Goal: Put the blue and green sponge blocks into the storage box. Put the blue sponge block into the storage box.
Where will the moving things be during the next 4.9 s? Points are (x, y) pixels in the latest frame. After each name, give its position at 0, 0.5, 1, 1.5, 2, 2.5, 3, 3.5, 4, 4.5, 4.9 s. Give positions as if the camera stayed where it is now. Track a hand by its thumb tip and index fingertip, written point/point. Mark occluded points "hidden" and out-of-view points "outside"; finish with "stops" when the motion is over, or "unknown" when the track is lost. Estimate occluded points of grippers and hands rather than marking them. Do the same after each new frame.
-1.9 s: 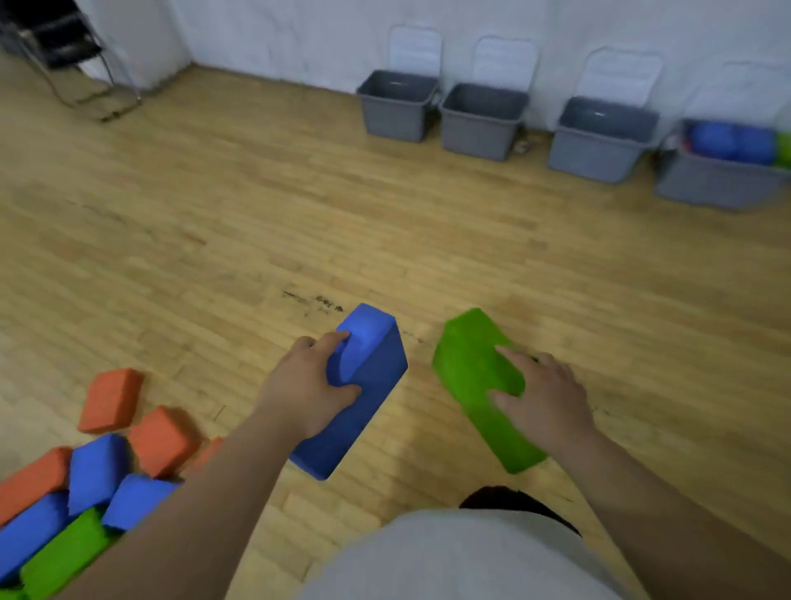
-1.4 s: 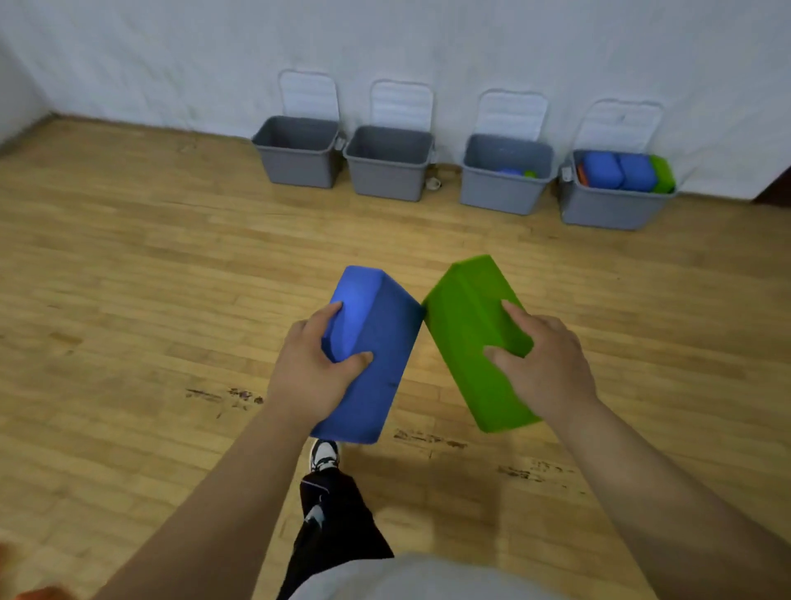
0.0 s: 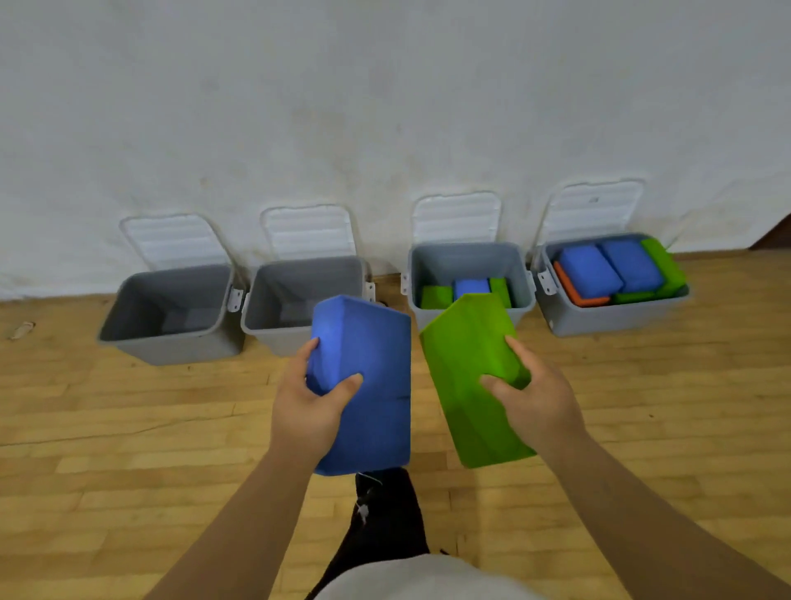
blue sponge block: (362, 385) (409, 225) (426, 211) (419, 264) (436, 267) (441, 285) (451, 289) (451, 289) (451, 289) hidden hidden
green sponge block: (477, 379) (498, 248) (491, 221) (454, 268) hidden hidden hidden hidden hidden hidden hidden
left hand: (358, 373)/(317, 336) (409, 214)/(391, 192) (423, 205)/(403, 198) (416, 258)/(402, 253) (430, 260)/(418, 255) (433, 293)/(432, 277) (433, 217)/(426, 222) (449, 219)/(437, 228) (552, 391)/(549, 419) (613, 584)/outside outside
right hand: (482, 374)/(511, 333) (505, 240)/(533, 227) (497, 215)/(510, 208) (462, 266)/(473, 261) (446, 273)/(453, 262) (453, 296)/(457, 280) (472, 216)/(485, 216) (502, 192)/(503, 193) (474, 299)/(449, 303) (493, 468)/(459, 455) outside/(369, 584)

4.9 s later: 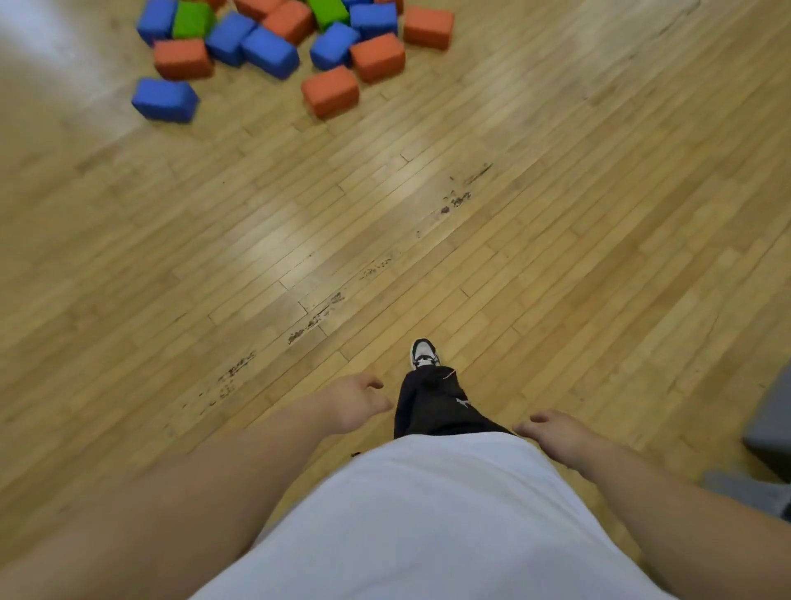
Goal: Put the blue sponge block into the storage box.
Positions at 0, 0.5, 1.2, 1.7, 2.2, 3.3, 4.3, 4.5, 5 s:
blue sponge block: (231, 37) (231, 37) (231, 37) (231, 37) (231, 37) (223, 23) outside outside outside
blue sponge block: (271, 52) (271, 52) (271, 52) (271, 52) (271, 52) (247, 44) outside outside outside
left hand: (392, 403)/(380, 388) (217, 276)/(211, 291) (153, 7)/(156, 27) outside outside (219, 23)/(221, 12) outside outside outside
right hand: (512, 427)/(530, 422) (293, 157)/(307, 159) (258, 15)/(283, 33) outside outside (243, 33)/(252, 27) outside outside outside

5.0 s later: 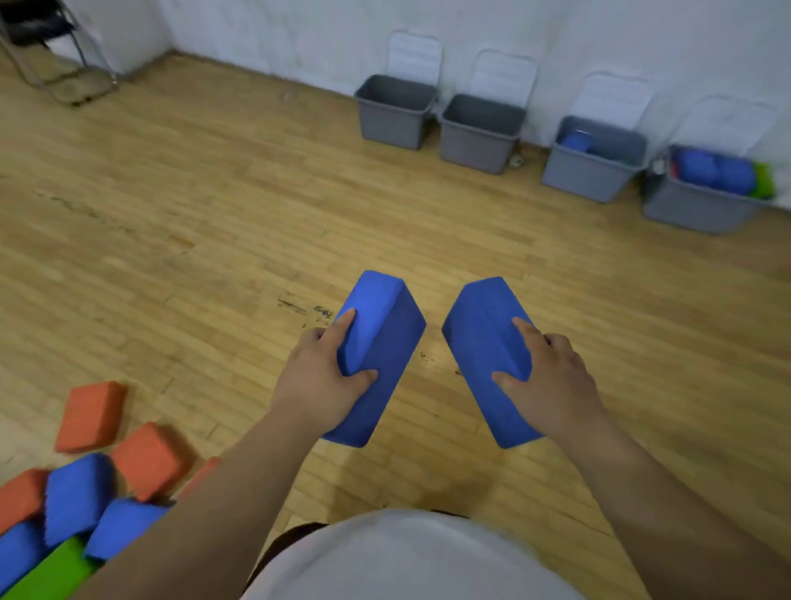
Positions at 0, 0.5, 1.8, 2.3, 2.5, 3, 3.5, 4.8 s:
blue sponge block: (374, 356) (444, 223) (569, 31) (618, 12) (635, 7) (635, 60) (608, 153) (607, 148)
blue sponge block: (494, 359) (527, 245) (636, 45) (667, 28) (679, 27) (678, 73) (636, 148) (638, 138)
left hand: (373, 367)/(347, 304) (443, 226)/(427, 182) (569, 27)/(547, 13) (616, 8)/outside (632, 3)/outside (631, 61)/(619, 54) (600, 157)/(597, 149) (636, 43)/(617, 56)
right hand: (496, 369)/(522, 315) (530, 247)/(563, 213) (638, 44)/(667, 26) (668, 26)/(696, 15) (679, 28)/(706, 17) (675, 76)/(693, 69) (627, 153)/(641, 148) (685, 49)/(689, 60)

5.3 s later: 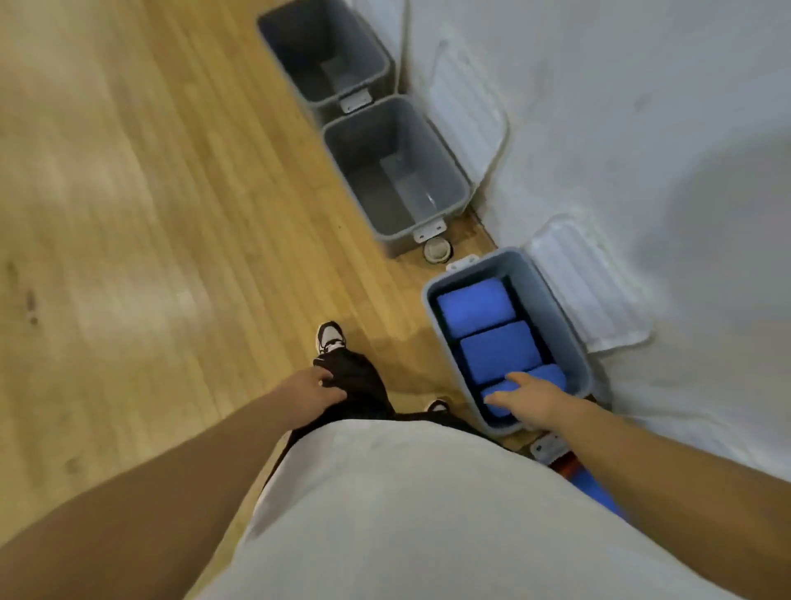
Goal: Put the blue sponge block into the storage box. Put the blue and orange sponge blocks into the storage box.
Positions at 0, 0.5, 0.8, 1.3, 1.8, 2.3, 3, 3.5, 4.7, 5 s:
left hand: (346, 390)/(332, 378) (145, 549)/(147, 553) (65, 515)/(79, 521) outside outside outside outside outside outside outside
right hand: (482, 394)/(508, 371) (231, 394)/(261, 363) (156, 372)/(196, 341) outside outside outside outside outside outside outside

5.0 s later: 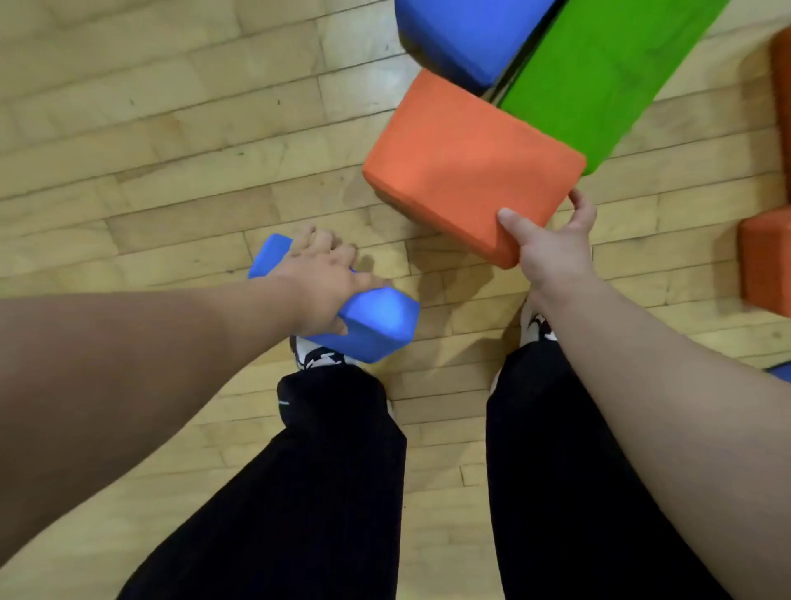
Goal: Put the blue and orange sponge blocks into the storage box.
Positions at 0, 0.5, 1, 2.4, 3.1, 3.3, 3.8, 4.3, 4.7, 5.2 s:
blue sponge block: (336, 301) hidden hidden hidden hidden hidden outside outside outside outside
orange sponge block: (473, 166) hidden hidden hidden outside outside outside outside outside outside

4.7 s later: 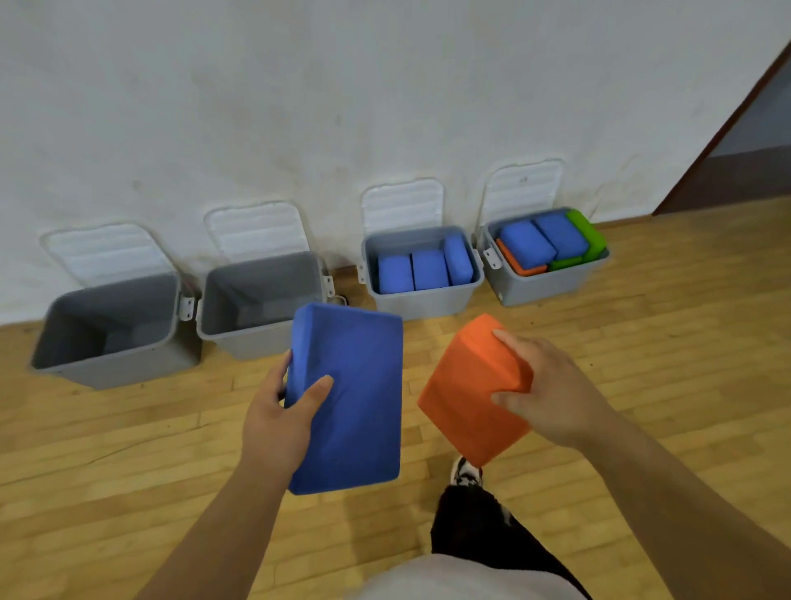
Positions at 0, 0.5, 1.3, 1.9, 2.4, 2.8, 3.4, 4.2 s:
blue sponge block: (346, 397) (347, 241) (341, 179) (384, 243) (390, 254) stops
orange sponge block: (477, 388) (426, 236) (403, 210) (425, 248) (425, 249) (424, 248) (427, 241) (427, 241)
left hand: (325, 373)/(290, 346) (329, 229)/(302, 223) (333, 174)/(321, 175) (377, 238)/(364, 242) (384, 253)/(371, 251) (391, 271)/(379, 254) (376, 200)/(369, 207) (404, 226)/(389, 241)
right hand: (491, 393)/(501, 324) (433, 229)/(433, 188) (406, 206)/(415, 191) (424, 245)/(418, 230) (423, 272)/(421, 252) (421, 270)/(419, 251) (416, 198)/(434, 203) (458, 203)/(462, 206)

